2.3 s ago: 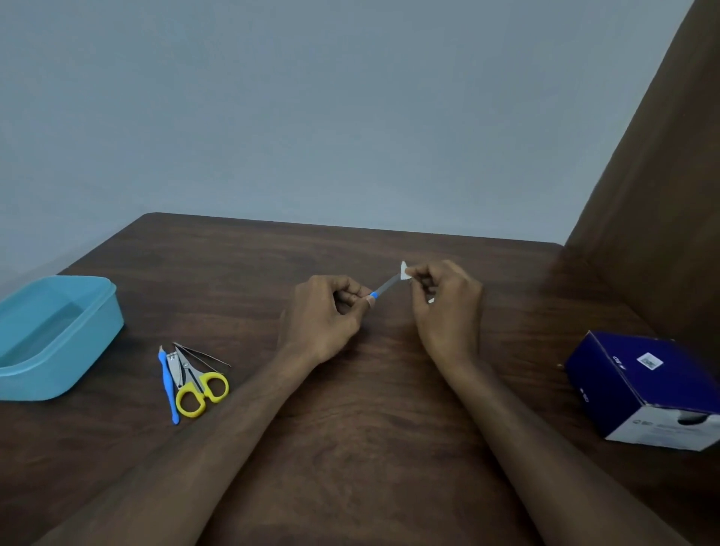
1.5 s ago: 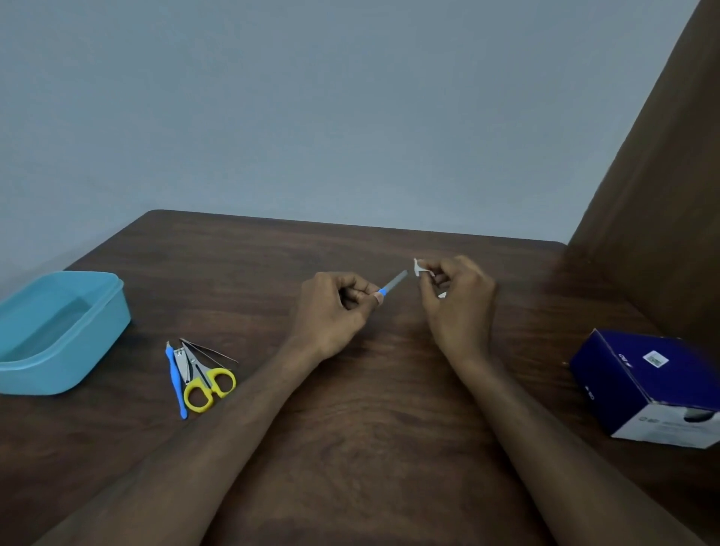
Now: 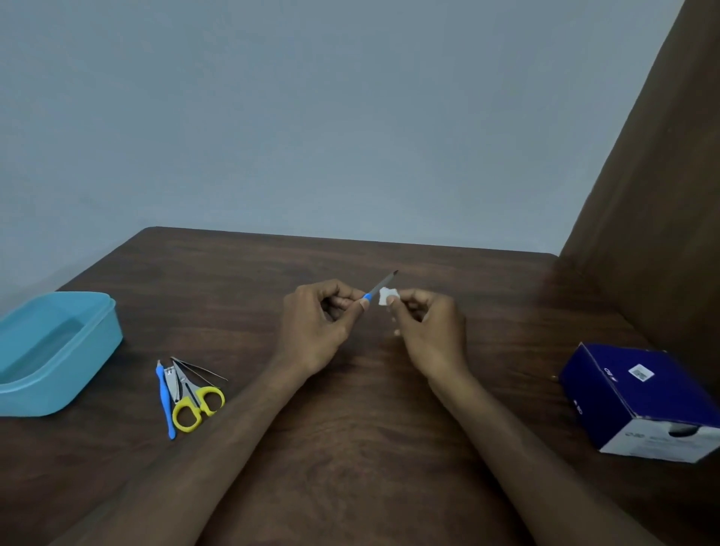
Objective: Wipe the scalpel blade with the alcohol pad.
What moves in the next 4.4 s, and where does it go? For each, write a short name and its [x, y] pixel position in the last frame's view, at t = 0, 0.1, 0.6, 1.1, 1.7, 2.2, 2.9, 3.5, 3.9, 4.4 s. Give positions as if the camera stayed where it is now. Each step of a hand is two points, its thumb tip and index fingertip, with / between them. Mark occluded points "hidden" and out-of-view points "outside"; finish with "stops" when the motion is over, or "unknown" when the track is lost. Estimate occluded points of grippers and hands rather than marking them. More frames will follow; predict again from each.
metal nail file with blue handle: [377, 288] [381, 290] [379, 298] [380, 299] [387, 285] [377, 279] [382, 294] [388, 300] [385, 295] [388, 294]
white alcohol pad: [388, 296] [376, 297] [406, 277] [401, 280] [413, 265] [411, 268] [384, 290] [405, 280] [403, 276] [415, 269]
left hand: [365, 301]/[366, 301] [366, 301]/[367, 300] [371, 308]/[366, 311] [371, 308]/[368, 312] [371, 292]/[374, 302] [363, 292]/[369, 300] [373, 303]/[372, 304] stops
right hand: [390, 295]/[387, 297] [380, 299]/[372, 305] [406, 286]/[400, 287] [395, 285]/[394, 286] [406, 272]/[401, 270] [404, 276]/[406, 277] [386, 291]/[388, 285] [408, 279]/[405, 278] [405, 276]/[401, 275] [413, 273]/[412, 271]

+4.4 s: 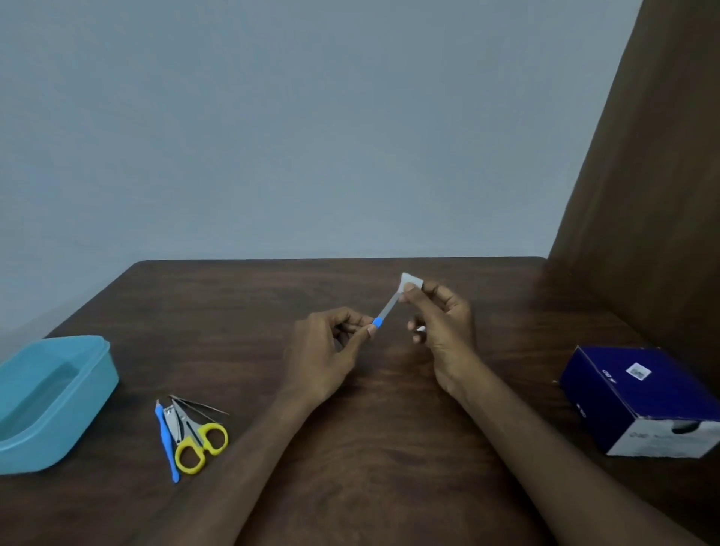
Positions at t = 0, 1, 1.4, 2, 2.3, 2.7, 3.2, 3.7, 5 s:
metal nail file with blue handle: [385, 312] [377, 321] [371, 316] [382, 319] [382, 324] [370, 308] [371, 305] [365, 319] [384, 312]
white alcohol pad: [409, 285] [392, 309] [376, 318] [389, 311] [395, 309] [394, 306] [375, 326] [376, 313] [407, 292]
left hand: [373, 325]/[373, 326] [361, 325]/[358, 324] [357, 328]/[352, 326] [369, 333]/[354, 337] [372, 337]/[358, 343] [360, 329]/[358, 332] [367, 331]/[361, 330] [348, 311]/[352, 314] [370, 323]/[371, 332]
right hand: [408, 289]/[406, 287] [401, 309]/[390, 295] [378, 323]/[374, 323] [396, 318]/[389, 316] [398, 321]/[392, 317] [397, 301]/[393, 311] [370, 319]/[377, 308] [371, 312]/[374, 303] [404, 290]/[395, 290]

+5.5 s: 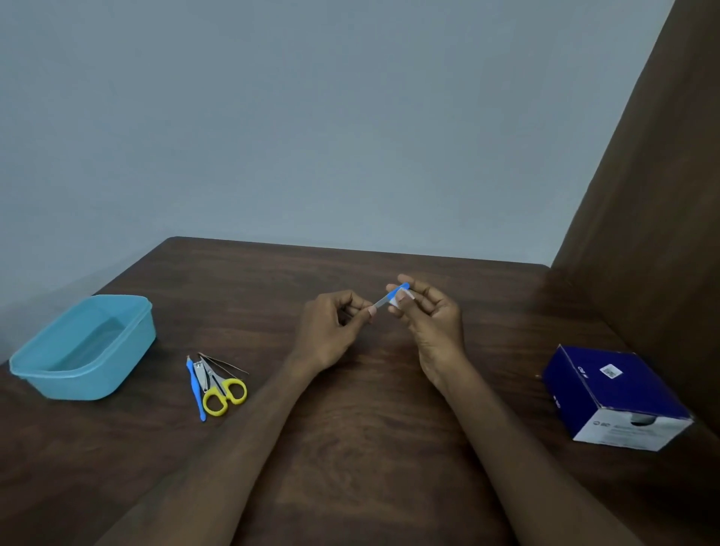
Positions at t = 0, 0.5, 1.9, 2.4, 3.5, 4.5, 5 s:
metal nail file with blue handle: [385, 299] [393, 299] [392, 303] [395, 305] [399, 305] [395, 305] [400, 313]
white alcohol pad: [401, 298] [404, 291] [394, 298] [413, 285] [422, 289] [396, 304] [408, 295]
left hand: [373, 308]/[371, 314] [372, 296]/[378, 323] [380, 314]/[384, 313] [381, 318]/[386, 315] [380, 321]/[374, 324] [385, 317]/[386, 322] [395, 325]/[381, 318]
right hand: [399, 294]/[400, 285] [401, 290]/[407, 281] [396, 294]/[401, 282] [413, 280]/[405, 286] [417, 282]/[406, 288] [399, 290]/[403, 280] [412, 285]/[409, 291]

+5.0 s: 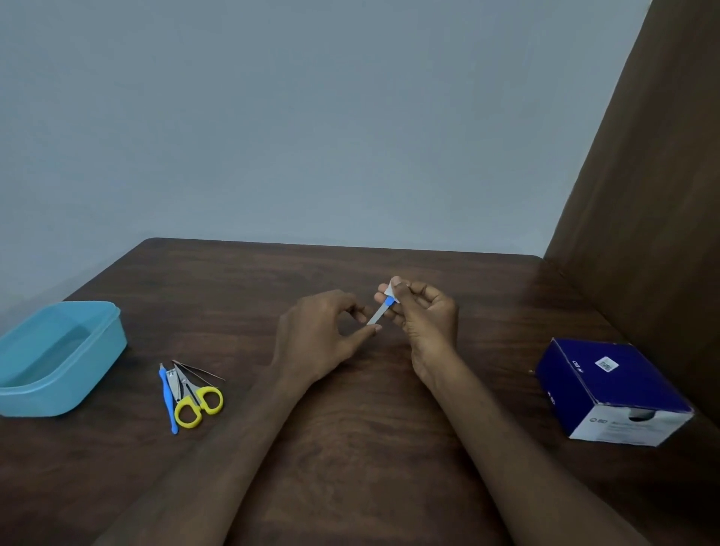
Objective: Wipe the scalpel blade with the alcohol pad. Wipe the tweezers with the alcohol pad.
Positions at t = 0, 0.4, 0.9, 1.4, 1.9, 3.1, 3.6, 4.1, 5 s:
metal nail file with blue handle: [382, 310] [379, 296] [377, 301] [377, 300] [363, 293] [295, 337] [25, 315] [39, 353] hidden
white alcohol pad: [391, 290] [378, 292] [383, 292] [376, 299] [375, 310] [316, 366] [201, 395] [219, 390] [223, 389]
left hand: [377, 323]/[362, 316] [362, 309]/[363, 305] [365, 308]/[364, 321] [369, 312]/[365, 325] [345, 295]/[347, 310] [293, 350]/[300, 361] [8, 337]/[16, 336] [22, 373]/outside [163, 368]/[148, 397]
right hand: [395, 280]/[392, 286] [377, 284]/[387, 285] [384, 281]/[386, 288] [377, 288]/[383, 287] [369, 302]/[377, 297] [310, 368]/[320, 370] [180, 401]/[170, 397] [200, 386]/[199, 384] [198, 386]/[200, 384]

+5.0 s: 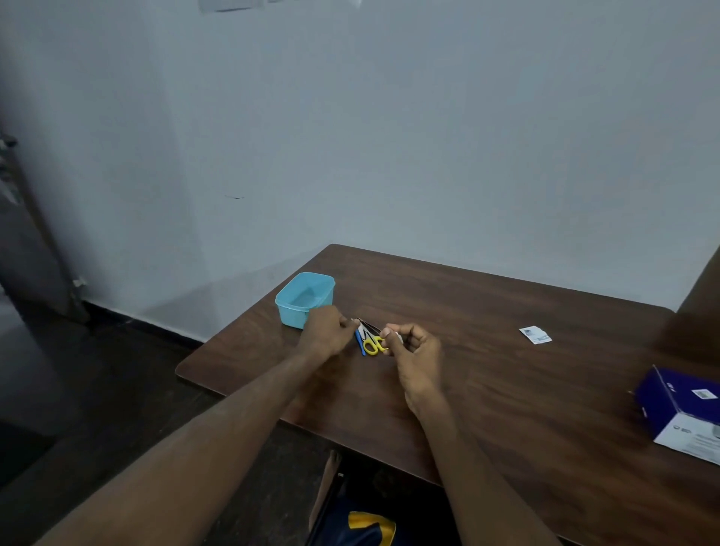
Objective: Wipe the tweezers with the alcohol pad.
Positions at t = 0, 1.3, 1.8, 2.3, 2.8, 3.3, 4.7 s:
white alcohol pad: [397, 337] [409, 325] [479, 304] [471, 314] [483, 303] stops
blue cuticle trimmer: [360, 340] [388, 306] [470, 311] [478, 307] [480, 308] [474, 309] [473, 312]
left hand: [358, 321]/[347, 335] [379, 314]/[382, 321] [461, 319]/[467, 310] [462, 320]/[472, 318] [469, 314]/[473, 319] [464, 313]/[468, 317] [457, 319]/[473, 316]
right hand: [384, 331]/[386, 330] [411, 325]/[411, 316] [482, 304]/[486, 302] [473, 313]/[476, 312] [484, 302]/[485, 304] [486, 301]/[485, 304] [485, 304]/[487, 298]

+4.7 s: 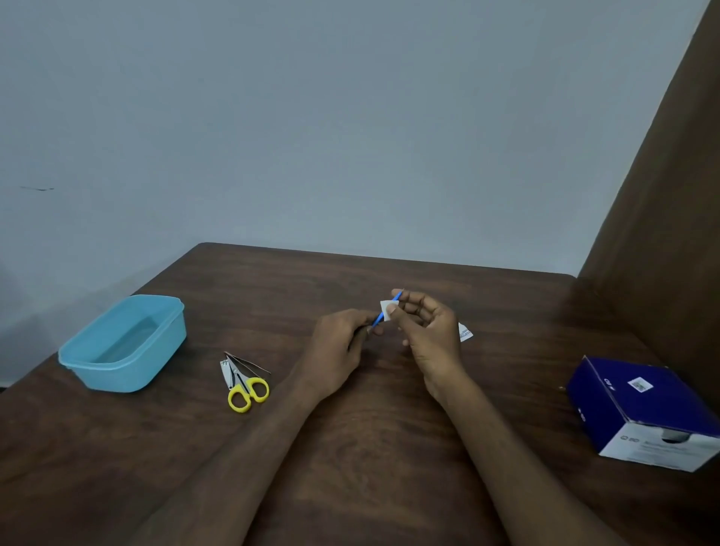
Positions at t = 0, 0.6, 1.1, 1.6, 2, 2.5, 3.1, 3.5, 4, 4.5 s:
white alcohol pad: [389, 308] [396, 300] [402, 296] [402, 296] [402, 299] [394, 304] [407, 293] [429, 288] [383, 314] [400, 300]
right hand: [393, 305]/[395, 297] [400, 298]/[395, 302] [403, 296]/[403, 300] [405, 296]/[414, 297] [402, 298]/[400, 306] [398, 302]/[399, 304] [407, 293]/[397, 305] [424, 289]/[426, 292] [380, 316]/[390, 319] [393, 305]/[394, 310]

